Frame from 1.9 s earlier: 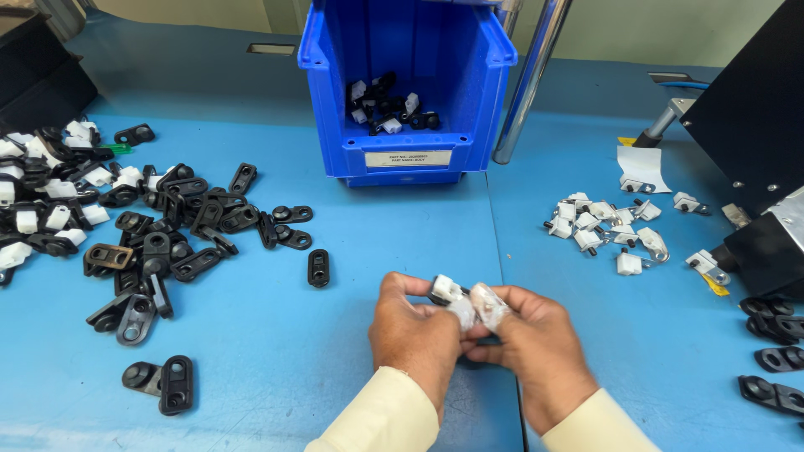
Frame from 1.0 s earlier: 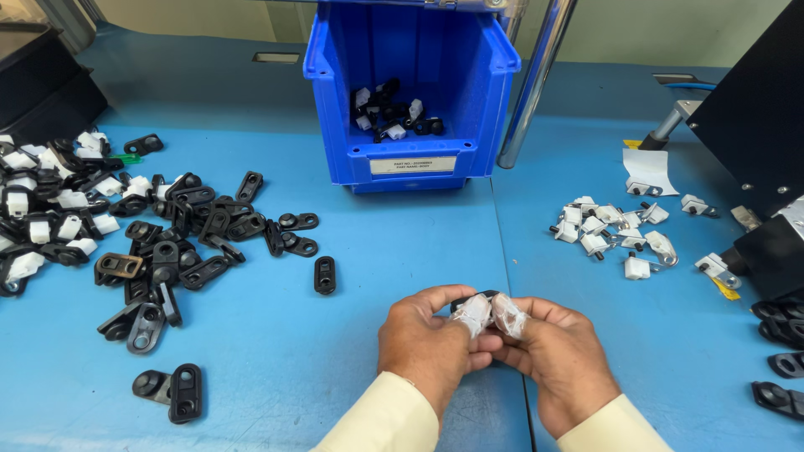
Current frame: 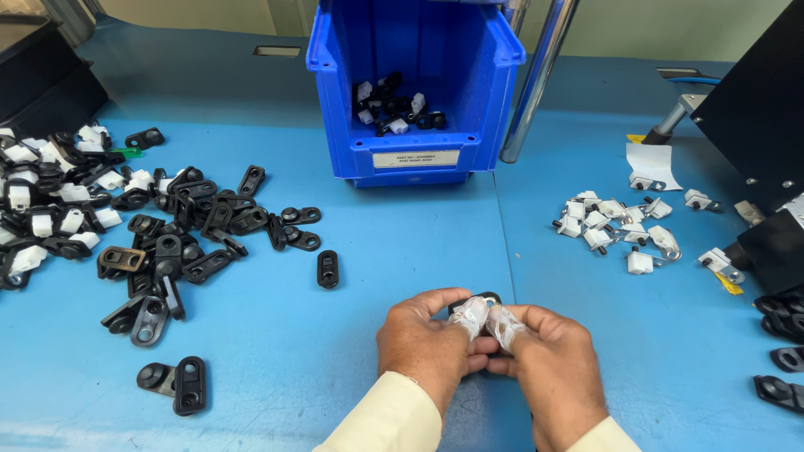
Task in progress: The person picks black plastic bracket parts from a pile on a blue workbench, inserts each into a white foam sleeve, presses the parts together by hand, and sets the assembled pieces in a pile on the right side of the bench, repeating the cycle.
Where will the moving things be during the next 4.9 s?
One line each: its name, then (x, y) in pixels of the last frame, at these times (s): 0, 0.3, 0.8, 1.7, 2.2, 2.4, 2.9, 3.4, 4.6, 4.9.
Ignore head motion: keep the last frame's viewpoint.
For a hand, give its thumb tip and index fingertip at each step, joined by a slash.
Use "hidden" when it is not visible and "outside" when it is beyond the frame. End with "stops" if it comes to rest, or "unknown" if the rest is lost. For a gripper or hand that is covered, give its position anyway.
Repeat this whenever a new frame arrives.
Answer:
black bracket with white insert: (475, 305) (484, 311) (498, 314) (487, 316) (477, 315) (468, 316) (422, 97) hidden hidden hidden
black oval plastic bracket: (328, 269) (328, 269) (328, 269) (328, 269) (328, 269) (328, 269) (328, 269) (338, 264) (378, 318) (383, 321)
white block with metal tab: (641, 262) (641, 262) (641, 262) (641, 262) (641, 262) (641, 262) (624, 250) (613, 241) (490, 317) (472, 314)
left hand: (476, 308)/(466, 296) (480, 309)/(473, 303) (493, 300)/(483, 309) (475, 328)/(465, 308) (460, 339)/(471, 314) (464, 342)/(460, 315) (339, 296)/(343, 275) (335, 283)/(336, 251) (380, 315)/(382, 303) (398, 328)/(382, 324)
right hand: (508, 321)/(486, 320) (506, 309)/(496, 305) (535, 287)/(497, 307) (511, 314)/(494, 304) (509, 313)/(488, 309) (498, 305)/(483, 307) (477, 136)/(486, 110) (614, 256)/(631, 231) (501, 324)/(483, 297) (487, 315)/(470, 285)

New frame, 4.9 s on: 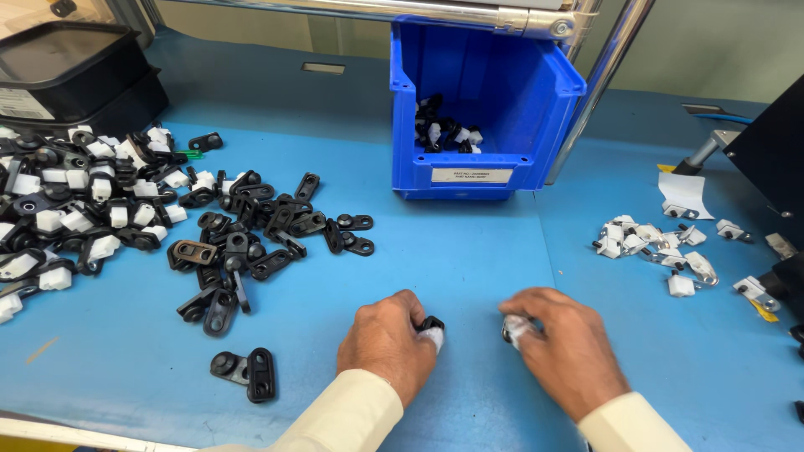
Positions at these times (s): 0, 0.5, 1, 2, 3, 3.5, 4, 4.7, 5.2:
black oval plastic bracket: (431, 328) (435, 344) (446, 345) (471, 356) (474, 346) (475, 350) (471, 364) stops
white block with metal tab: (515, 326) (502, 302) (496, 308) (478, 344) (484, 332) (489, 338) (483, 342) (478, 347) (475, 347)
left hand: (436, 337)/(419, 333) (424, 328)/(417, 313) (437, 328)/(429, 334) (451, 340)/(455, 336) (469, 356)/(452, 341) (466, 349)/(461, 348) (448, 354)/(449, 341) (448, 352)/(435, 352) (444, 357)/(439, 344)
right hand: (521, 330)/(504, 300) (500, 313)/(505, 275) (500, 320)/(501, 291) (482, 356)/(478, 323) (495, 337)/(480, 320) (503, 354)/(491, 326) (484, 359)/(487, 326) (482, 367)/(480, 331) (481, 360)/(475, 339)

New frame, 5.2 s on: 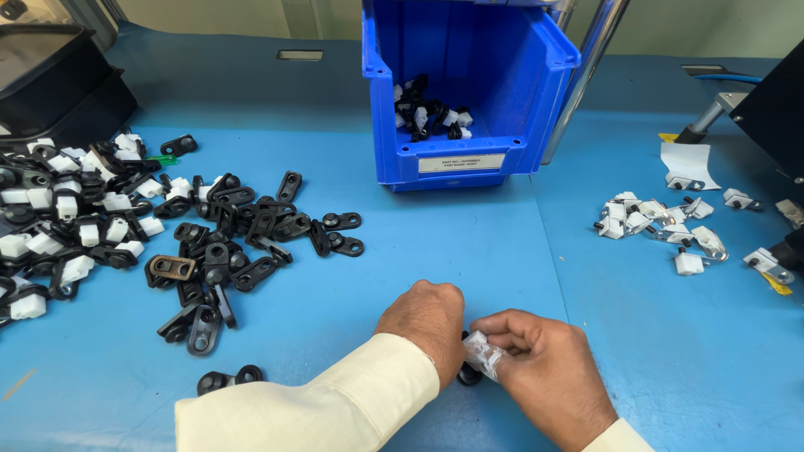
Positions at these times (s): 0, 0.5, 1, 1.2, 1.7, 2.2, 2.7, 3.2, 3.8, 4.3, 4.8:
black oval plastic bracket: (467, 362) (473, 355) (465, 335) (466, 337) (469, 342) (471, 342) (470, 339) (461, 327) (458, 341) stops
white block with metal tab: (476, 343) (484, 332) (474, 340) (473, 334) (482, 327) (470, 324) (471, 323) (474, 316) (471, 319) (461, 325) (464, 326)
left hand: (446, 351)/(441, 338) (451, 335)/(443, 359) (454, 338)/(443, 338) (451, 346)/(442, 332) (457, 359)/(459, 326) (456, 354)/(446, 353) (458, 343)/(445, 332) (467, 339)/(456, 343) (445, 332)/(444, 327) (439, 330)/(443, 338) (438, 332)/(441, 334)
right hand: (484, 351)/(477, 329) (489, 345)/(490, 316) (488, 352)/(473, 319) (470, 338)/(470, 312) (490, 325)/(475, 317) (481, 326)/(472, 320) (475, 320)/(470, 319) (481, 307)/(471, 316) (478, 313)/(463, 313) (477, 328)/(465, 304) (477, 322)/(461, 313)

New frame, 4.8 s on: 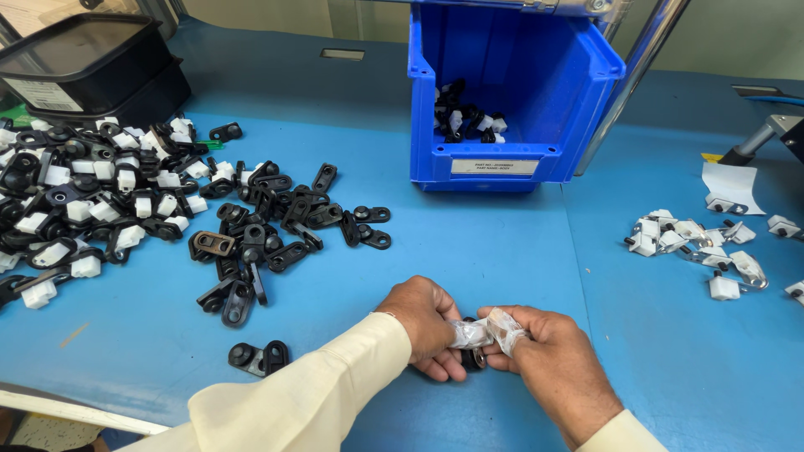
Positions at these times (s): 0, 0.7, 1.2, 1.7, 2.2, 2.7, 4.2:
black oval plastic bracket: (471, 348) (479, 349) (479, 350) (472, 337) (472, 311) (472, 315) (488, 301)
white block with metal tab: (481, 330) (482, 336) (484, 333) (482, 335) (482, 310) (479, 305) (496, 296)
left hand: (455, 333)/(457, 336) (460, 341)/(454, 359) (456, 355)/(464, 339) (472, 358)/(463, 357) (461, 336)/(464, 321) (467, 334)/(472, 290) (491, 321)/(485, 282)
right hand: (495, 327)/(480, 318) (482, 335)/(486, 324) (497, 321)/(486, 328) (497, 320)/(485, 327) (493, 323)/(497, 285) (505, 322)/(490, 327) (520, 325)/(503, 311)

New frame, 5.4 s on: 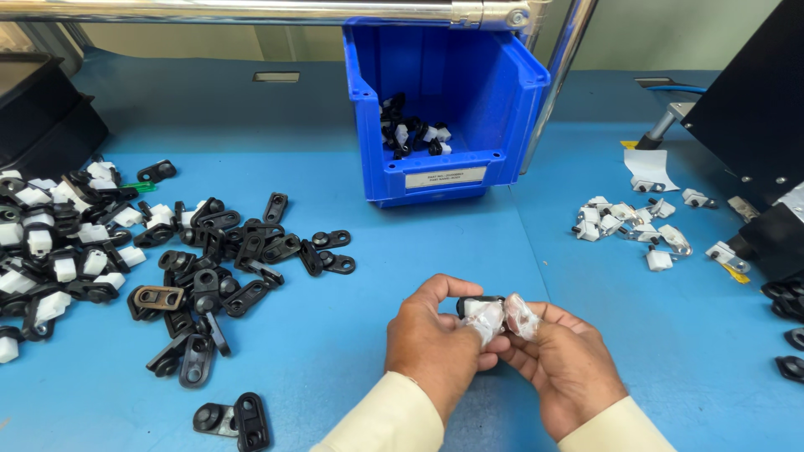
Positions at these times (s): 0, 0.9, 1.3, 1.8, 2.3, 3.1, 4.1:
black oval plastic bracket: (476, 308) (467, 333) (465, 327) (473, 326) (476, 330) (477, 335) (484, 315)
white block with metal tab: (481, 310) (468, 330) (460, 326) (472, 329) (472, 333) (476, 338) (481, 312)
left hand: (478, 324)/(480, 295) (468, 342)/(472, 331) (473, 323)/(464, 322) (454, 334)/(467, 316) (466, 340)/(473, 340) (459, 355)/(470, 337) (474, 316)/(481, 318)
right hand: (512, 303)/(503, 318) (502, 321)/(492, 336) (508, 314)/(485, 340) (508, 318)/(494, 327) (508, 305)/(489, 330) (502, 336)/(490, 323) (526, 314)/(502, 316)

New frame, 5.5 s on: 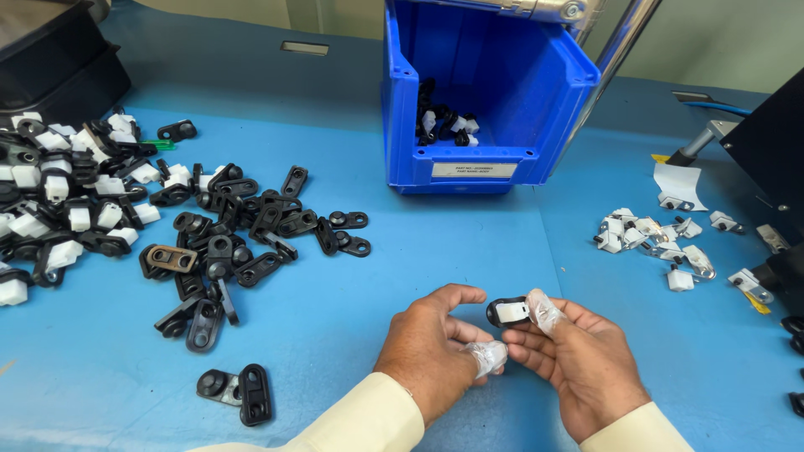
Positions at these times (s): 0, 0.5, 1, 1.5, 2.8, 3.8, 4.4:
black oval plastic bracket: (505, 311) (498, 312) (477, 321) (486, 337) (487, 321) (484, 79) hidden
white block with metal tab: (511, 311) (499, 312) (469, 312) (484, 331) (480, 319) (488, 72) hidden
left hand: (494, 356)/(483, 299) (483, 307)/(475, 293) (455, 325)/(463, 291) (469, 344)/(482, 311) (467, 317)/(464, 310) (350, 320)/(362, 306) (279, 409)/(279, 361)
right hand: (539, 299)/(524, 311) (525, 293)/(513, 299) (505, 316)/(494, 327) (504, 325)/(492, 324) (509, 322)/(503, 314) (479, 184)/(475, 161) (447, 360)/(441, 348)

